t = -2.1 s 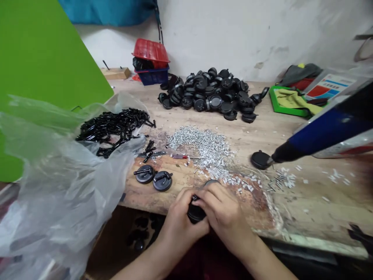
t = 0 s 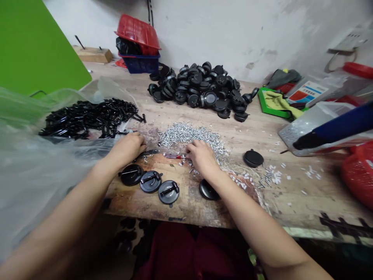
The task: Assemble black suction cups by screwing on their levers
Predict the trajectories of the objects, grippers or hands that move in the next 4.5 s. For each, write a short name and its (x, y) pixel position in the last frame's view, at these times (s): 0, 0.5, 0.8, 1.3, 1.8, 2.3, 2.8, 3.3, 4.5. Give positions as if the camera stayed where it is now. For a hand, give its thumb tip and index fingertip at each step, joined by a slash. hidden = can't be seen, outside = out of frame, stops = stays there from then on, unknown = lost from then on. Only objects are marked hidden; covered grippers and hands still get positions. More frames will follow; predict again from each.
black suction cup: (209, 189) (209, 189) (209, 189) (209, 189) (209, 189) (216, 187) (216, 192) (215, 191) (218, 203)
black plastic lever: hidden (145, 137) (174, 166) (195, 173) (205, 180) (207, 181) (218, 191) (218, 191) (211, 198)
small metal pin: hidden (188, 155) (191, 157) (202, 173) hidden hidden hidden hidden hidden
left hand: (146, 145)/(142, 147) (152, 139)/(151, 137) (177, 158)/(177, 157) (197, 172)/(195, 170) (207, 186)/(208, 178) (210, 185)/(210, 181) (216, 192)/(218, 190) (212, 196)/(219, 188) (208, 199)/(213, 189)
right hand: (187, 155)/(186, 155) (189, 151)/(185, 154) (197, 161)/(199, 159) (204, 176)/(204, 174) (206, 181)/(210, 171) (213, 197)/(214, 179) (219, 193)/(217, 184) (218, 192)/(217, 183) (209, 221)/(213, 188)

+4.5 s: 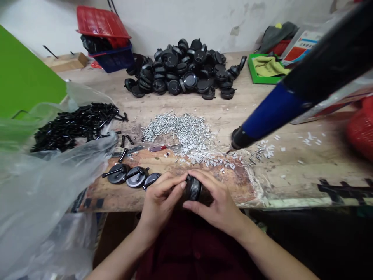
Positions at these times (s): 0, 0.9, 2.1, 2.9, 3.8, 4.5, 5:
black suction cup: (193, 188) (187, 185) (192, 171) (189, 178) (186, 178) (173, 179) (184, 180)
black plastic lever: (187, 184) (182, 181) (197, 179) (192, 189) (190, 190) (180, 187) (190, 189)
left hand: (185, 186)/(190, 175) (179, 187)/(183, 174) (186, 155)/(187, 156) (183, 176)/(186, 175) (180, 188)/(187, 173) (174, 193)/(175, 177) (180, 194)/(187, 178)
right hand: (185, 207)/(187, 175) (181, 204)/(189, 169) (199, 173)/(197, 160) (195, 178)/(190, 163) (191, 180)/(188, 164) (180, 179)/(178, 164) (190, 180)/(187, 166)

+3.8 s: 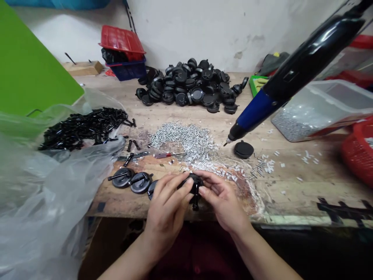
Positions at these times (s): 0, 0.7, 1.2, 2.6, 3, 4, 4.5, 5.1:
black suction cup: (193, 187) (182, 187) (192, 189) (194, 194) (194, 194) (191, 192) (189, 197) (192, 193)
black plastic lever: (196, 198) (187, 195) (197, 198) (196, 205) (195, 207) (190, 204) (192, 207) (193, 205)
left hand: (186, 196)/(195, 182) (180, 201)/(184, 185) (187, 202)/(195, 187) (187, 196)/(191, 193) (186, 197)/(196, 195) (184, 195)/(189, 193) (183, 195)/(190, 192) (183, 199)/(194, 196)
right hand: (197, 189)/(195, 173) (187, 187)/(186, 172) (196, 189)/(194, 175) (199, 192)/(193, 179) (196, 194)/(194, 179) (198, 193)/(193, 180) (194, 198)/(191, 182) (194, 195)/(192, 180)

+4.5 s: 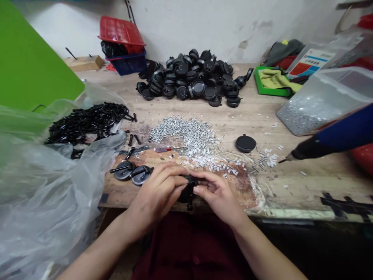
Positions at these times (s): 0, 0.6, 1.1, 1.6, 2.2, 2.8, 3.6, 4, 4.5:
black suction cup: (188, 189) (191, 185) (189, 190) (191, 180) (190, 180) (187, 185) (159, 168) (154, 166) (158, 170)
black plastic lever: (191, 198) (192, 197) (191, 200) (190, 194) (187, 193) (193, 188) (153, 158) (148, 157) (153, 159)
left hand: (182, 187)/(189, 184) (182, 191)/(192, 188) (180, 189)/(188, 184) (182, 185)/(188, 182) (182, 184)/(188, 182) (201, 222)/(194, 175) (162, 167)/(164, 160) (157, 166)/(160, 158) (164, 170)/(166, 161)
right hand: (193, 190)/(190, 174) (194, 187)/(191, 173) (193, 188)/(189, 172) (198, 183)/(191, 169) (195, 184)/(191, 169) (193, 183)/(191, 170) (178, 140)/(176, 141) (178, 137)/(179, 143) (174, 162)/(166, 161)

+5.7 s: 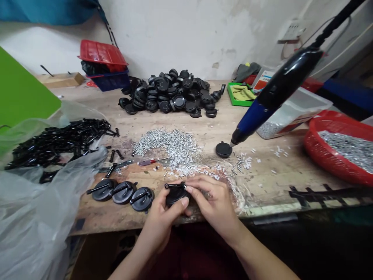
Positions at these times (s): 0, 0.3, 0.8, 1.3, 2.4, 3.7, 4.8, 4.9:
blue and black electric screwdriver: (268, 101) (268, 101) (262, 227) hidden (228, 243) (219, 236) (206, 236) (209, 229)
black suction cup: (177, 196) (177, 196) (172, 200) (169, 200) (169, 201) (171, 201) (172, 207) (172, 206)
black plastic lever: (175, 186) (173, 186) (169, 190) (166, 191) (166, 191) (169, 191) (172, 198) (171, 196)
small silver screw: (185, 187) (182, 187) (178, 190) (177, 191) (177, 191) (180, 192) (181, 200) (181, 198)
left hand: (188, 198)/(184, 186) (186, 195)/(183, 190) (181, 198)/(179, 195) (180, 198)/(177, 193) (182, 199)/(177, 198) (184, 200)/(179, 199) (186, 208)/(180, 205) (187, 208)/(180, 204)
right hand: (192, 189)/(184, 187) (231, 153)/(284, 123) (202, 196)/(223, 163) unknown

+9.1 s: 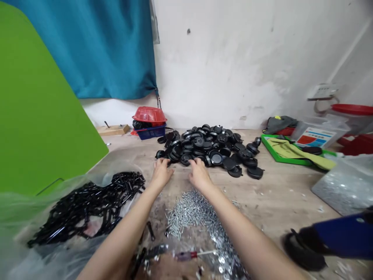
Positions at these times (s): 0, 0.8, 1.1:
bunch of black suction cups: (180, 158) (170, 166) (170, 180)
left hand: (173, 166)/(170, 160) (172, 167)/(169, 162) (174, 180)/(173, 174)
right hand: (190, 174)/(188, 161) (174, 171)/(172, 161) (172, 186)/(169, 174)

